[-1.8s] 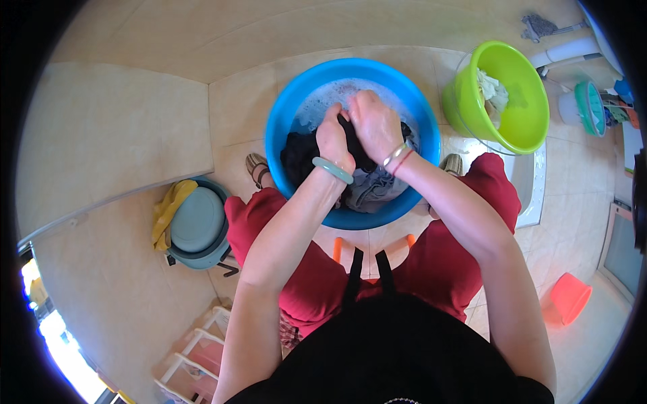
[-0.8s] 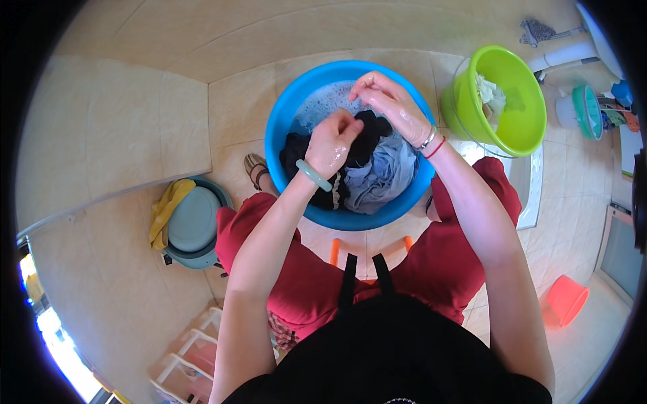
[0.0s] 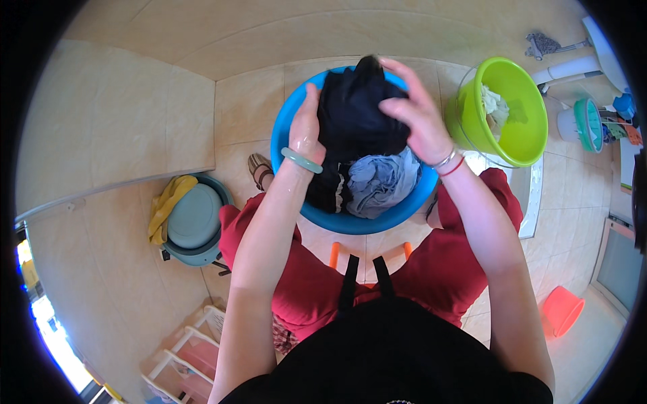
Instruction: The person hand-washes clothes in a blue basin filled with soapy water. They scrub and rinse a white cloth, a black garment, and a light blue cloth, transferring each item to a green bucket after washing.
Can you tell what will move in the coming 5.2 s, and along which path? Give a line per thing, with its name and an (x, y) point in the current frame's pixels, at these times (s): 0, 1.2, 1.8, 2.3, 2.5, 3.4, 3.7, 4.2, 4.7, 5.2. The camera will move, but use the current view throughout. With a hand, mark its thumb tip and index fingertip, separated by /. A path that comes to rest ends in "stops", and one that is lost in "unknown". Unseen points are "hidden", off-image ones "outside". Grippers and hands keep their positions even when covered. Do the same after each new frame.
black garment with teal pattern: (359, 113) (356, 145) (355, 148) (361, 140) (380, 153) (337, 114) (371, 121) (374, 152) (378, 153) (378, 146)
left hand: (307, 82)/(337, 85) (348, 107)/(354, 119) (349, 120)/(357, 129) (344, 117)/(346, 129) (373, 122)/(377, 127) (277, 76)/(283, 70) (344, 95)/(360, 82) (350, 106)/(354, 124) (358, 115)/(360, 128) (352, 102)/(361, 120)
right hand: (386, 106)/(378, 69) (344, 137)/(352, 142) (339, 137)/(346, 140) (331, 150)/(339, 148) (377, 99)/(381, 107) (376, 111)/(381, 92) (323, 175)/(326, 158) (367, 95)/(372, 111) (369, 96)/(376, 107) (372, 93)/(381, 100)

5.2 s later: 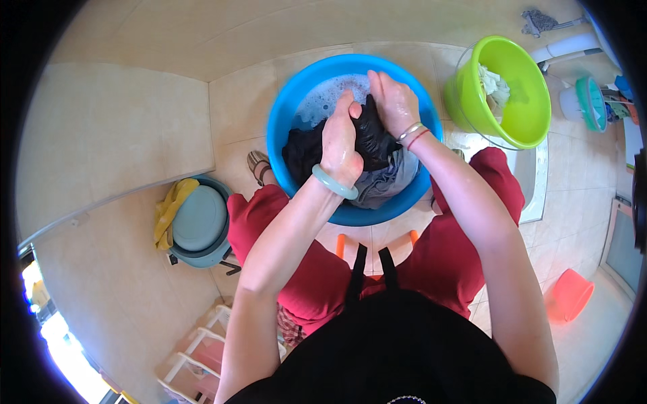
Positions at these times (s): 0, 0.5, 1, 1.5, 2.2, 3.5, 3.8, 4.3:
black garment with teal pattern: (372, 136) (356, 120) (326, 88) (360, 112) (358, 141) (353, 117) (380, 122) (371, 144)
left hand: (341, 93)/(351, 111) (360, 111)/(351, 91) (258, 76)/(263, 61) (333, 70)/(349, 95) (331, 92)/(342, 103) (333, 93)/(363, 102) (359, 93)/(383, 106) (350, 111)/(360, 119)
right hand: (361, 82)/(372, 88) (360, 102)/(349, 80) (356, 102)/(361, 66) (317, 161)/(332, 153) (349, 96)/(358, 102) (335, 158)/(330, 140) (321, 172)/(335, 167) (365, 100)/(370, 110)

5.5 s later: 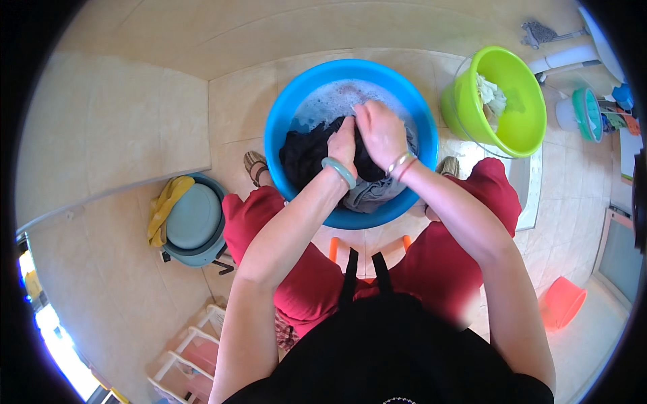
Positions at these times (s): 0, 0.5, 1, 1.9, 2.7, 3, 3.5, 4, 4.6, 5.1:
black garment with teal pattern: (364, 154) (370, 148) (375, 149) (351, 133) (363, 176) (371, 119) (334, 109) (353, 152) (357, 123) (365, 127)
left hand: (341, 120)/(352, 123) (354, 115)/(355, 123) (357, 120)/(358, 130) (345, 110)/(365, 107) (353, 129)/(363, 131) (343, 109)/(340, 111) (341, 122)/(330, 106) (337, 124)/(335, 126) (350, 126)/(363, 126) (358, 137)/(367, 138)
right hand: (348, 117)/(357, 124) (366, 103)/(370, 113) (371, 98)/(377, 109) (342, 151)/(346, 134) (352, 129)/(359, 132) (396, 83)/(397, 93) (345, 116)/(344, 102) (355, 132)/(358, 132) (338, 155)/(344, 151) (363, 130)/(368, 132)

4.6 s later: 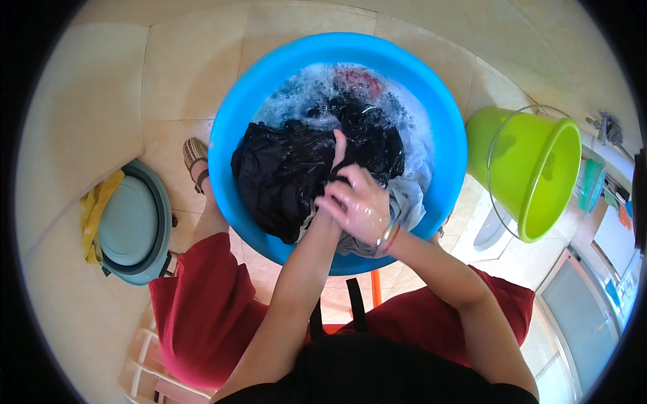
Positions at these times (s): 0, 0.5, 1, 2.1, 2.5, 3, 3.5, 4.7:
black garment with teal pattern: (364, 141) (364, 126) (376, 125) (366, 130) (372, 126) (368, 132) (373, 119) (383, 139)
left hand: (348, 135)/(367, 138) (350, 138)/(360, 139) (356, 140)/(365, 140) (353, 133)/(369, 133) (349, 135)/(364, 136) (352, 135)/(370, 132) (352, 132)/(367, 132) (420, 193)/(423, 172)
right hand: (327, 195)/(337, 190) (361, 132)/(365, 135) (350, 131)/(357, 135) (352, 152)/(359, 157) (360, 130)/(362, 133) (350, 156)/(356, 163) (356, 128)/(361, 131) (407, 141)/(403, 125)

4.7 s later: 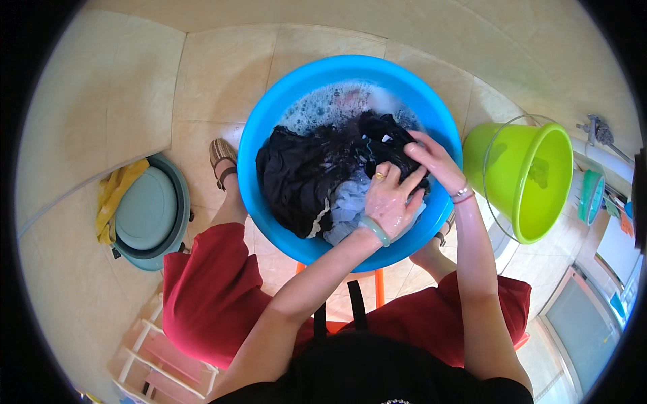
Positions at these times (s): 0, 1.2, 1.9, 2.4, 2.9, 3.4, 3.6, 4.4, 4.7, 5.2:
black garment with teal pattern: (387, 144) (369, 177) (370, 172) (363, 149) (369, 170) (383, 186) (380, 178) (391, 194) (414, 198) (432, 229)
left hand: (418, 190)/(420, 171) (349, 134)/(380, 137) (348, 141)/(358, 141) (355, 143)/(350, 123) (358, 148)/(354, 121) (370, 146)/(385, 159) (365, 162)/(367, 146) (309, 154)/(310, 139) (350, 168)/(354, 162) (401, 217)/(398, 202)
right hand: (407, 146)/(405, 135) (337, 221)/(343, 200) (395, 145)/(397, 149) (373, 146)/(379, 138) (331, 217)/(336, 211) (350, 209)/(367, 205) (375, 197)/(380, 198) (491, 207)/(484, 177) (476, 217)/(471, 178) (464, 228)/(472, 192)

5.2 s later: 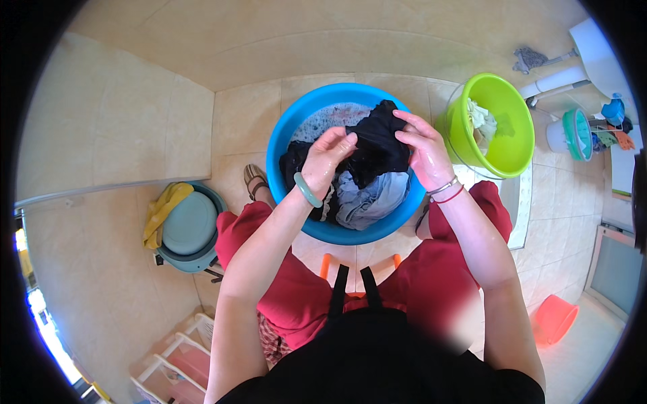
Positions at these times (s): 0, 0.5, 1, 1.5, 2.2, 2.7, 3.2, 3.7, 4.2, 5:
black garment with teal pattern: (378, 143) (367, 139) (395, 130) (368, 145) (353, 122) (354, 135) (356, 157) (355, 169) (351, 133) (376, 181)
left hand: (354, 137)/(353, 134) (363, 132)/(373, 120) (372, 147)/(362, 134) (313, 128)/(315, 111) (280, 92)/(296, 73) (341, 146)/(350, 130) (348, 159)/(347, 151) (335, 161)/(335, 159) (375, 156)/(372, 149) (354, 171)/(364, 166)
right hand: (398, 136)/(394, 115) (377, 143)/(374, 131) (424, 103)/(415, 97) (427, 118)/(424, 110) (408, 101)/(389, 78) (378, 157)/(366, 132) (360, 165)/(356, 144) (366, 165)/(362, 155) (367, 142)/(367, 135) (407, 176)/(391, 161)

